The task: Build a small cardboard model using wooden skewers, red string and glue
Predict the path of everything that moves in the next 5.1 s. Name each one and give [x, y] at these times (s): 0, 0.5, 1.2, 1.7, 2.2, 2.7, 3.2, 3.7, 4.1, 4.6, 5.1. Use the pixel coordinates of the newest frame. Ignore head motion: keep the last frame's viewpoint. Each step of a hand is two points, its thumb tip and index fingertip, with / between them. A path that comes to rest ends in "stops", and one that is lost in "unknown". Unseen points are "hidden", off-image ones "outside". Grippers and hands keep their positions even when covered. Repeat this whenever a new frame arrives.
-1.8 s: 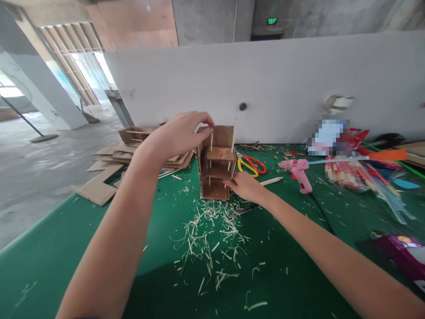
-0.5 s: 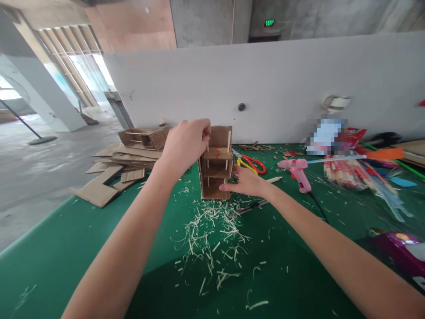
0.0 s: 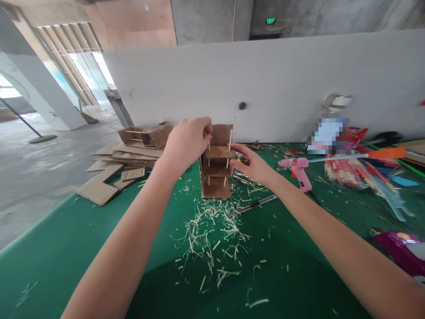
small cardboard frame with two wooden skewers: [218, 162] [217, 171] [217, 171] [217, 170] [217, 171] [218, 171] [218, 172] [217, 172] [219, 167] [219, 164] [219, 163]
left hand: [208, 135]/[211, 138] [208, 136]/[210, 138] [207, 134]/[210, 137] [208, 132]/[220, 123] [218, 142]/[233, 125] [214, 141]/[231, 126] [212, 140]/[229, 128] [210, 143]/[228, 129] [213, 142]/[230, 128] stops
right hand: [229, 160]/[226, 146] [226, 174]/[224, 161] [224, 173]/[223, 158] [223, 174]/[224, 163] [224, 175]/[224, 163] [225, 174]/[225, 159] [225, 173]/[227, 160] [227, 171]/[229, 150] [230, 166]/[231, 145] [231, 159]/[233, 135] [229, 158]/[226, 146]

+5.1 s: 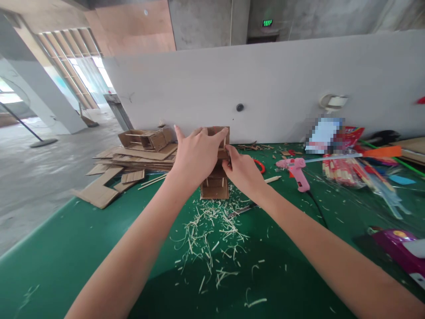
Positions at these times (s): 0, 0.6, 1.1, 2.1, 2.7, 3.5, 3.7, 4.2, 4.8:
small cardboard frame with two wooden skewers: [217, 165] [218, 165] [218, 165] [213, 164] [214, 166] [216, 170] [218, 169] [215, 160] [229, 149]
right hand: [227, 160]/[224, 148] [228, 160]/[225, 148] [228, 160]/[225, 147] [228, 162]/[225, 149] [227, 160]/[226, 147] [226, 161]/[225, 148] [227, 159]/[225, 148] [229, 158]/[225, 148] [244, 142]/[238, 136]

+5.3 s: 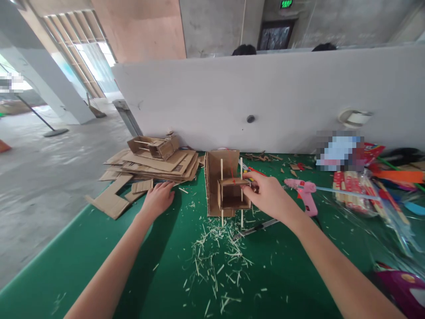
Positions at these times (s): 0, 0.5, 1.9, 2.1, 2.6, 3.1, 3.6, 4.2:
small cardboard frame with two wooden skewers: [233, 192] [231, 198] [236, 180] [230, 185] [229, 186] [224, 188] [225, 188] [225, 193]
white pen: [279, 199] [279, 199] [279, 199] [279, 199] [279, 199] [279, 199] [279, 199] [270, 200]
left hand: [172, 191]/[174, 184] [175, 185]/[178, 179] [202, 181]/[197, 166] [218, 191]/[214, 165] [226, 182]/[225, 152] [217, 168]/[221, 161] [216, 168]/[215, 167] [216, 169]/[216, 168]
right hand: [245, 187]/[240, 179] [241, 192]/[237, 183] [250, 183]/[246, 170] [241, 191]/[239, 177] [241, 193]/[238, 181] [235, 194]/[234, 183] [239, 202]/[241, 190] [287, 209]/[277, 206]

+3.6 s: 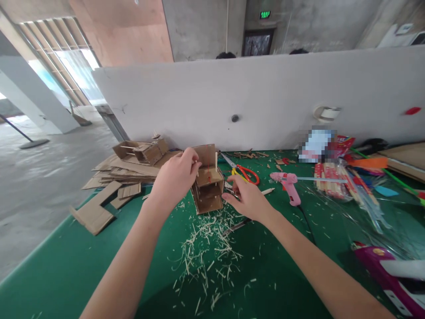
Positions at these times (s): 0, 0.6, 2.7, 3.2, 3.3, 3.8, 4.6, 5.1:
small cardboard frame with two wooden skewers: [209, 182] [208, 187] [207, 184] [207, 185] [207, 185] [209, 186] [206, 188] [205, 190]
white pen: [267, 191] [258, 195] [222, 188] [221, 188] [222, 188] [221, 188] [219, 190] [231, 187]
right hand: [223, 195]/[226, 184] [271, 200]/[263, 198] [221, 187]/[223, 188] [220, 189]/[222, 189] [220, 188]/[222, 188] [220, 189]/[222, 189] [217, 190]/[219, 174] [221, 186]/[223, 180]

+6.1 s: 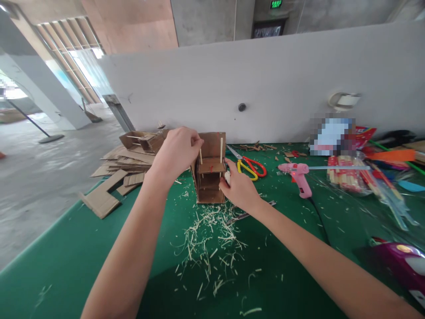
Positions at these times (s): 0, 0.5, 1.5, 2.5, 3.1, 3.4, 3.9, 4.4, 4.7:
white pen: [228, 177] [230, 177] [235, 188] [234, 191] [237, 191] [233, 198] [216, 200] stops
left hand: [201, 140]/[200, 151] [201, 141]/[201, 148] [197, 143]/[197, 150] [193, 143]/[193, 152] [191, 143]/[192, 152] [192, 144]/[192, 154] [191, 142]/[194, 150] [194, 143]/[197, 151] [195, 142]/[197, 151]
right hand: [223, 179]/[224, 160] [220, 179]/[226, 161] [228, 186]/[228, 189] [227, 194]/[227, 192] [231, 192]/[231, 191] [227, 200]/[229, 201] [213, 202]/[211, 201] [211, 200]/[209, 197] [211, 201]/[208, 197]

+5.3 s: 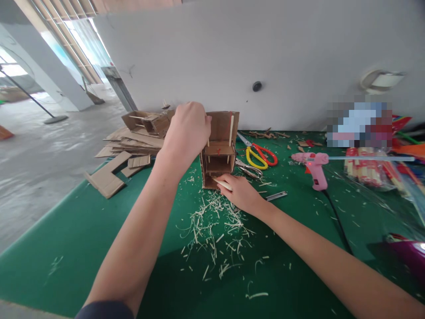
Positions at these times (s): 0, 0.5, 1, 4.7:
small cardboard frame with two wooden skewers: [218, 157] [219, 156] [219, 156] [177, 193]
white pen: [223, 183] [224, 183] [253, 165] [261, 177]
left hand: [208, 117]/[208, 130] [208, 117]/[208, 130] [208, 116]/[207, 126] [173, 155]/[176, 165]
right hand: [219, 187]/[215, 182] [220, 187]/[217, 184] [248, 171]/[247, 173] [306, 213]/[299, 214]

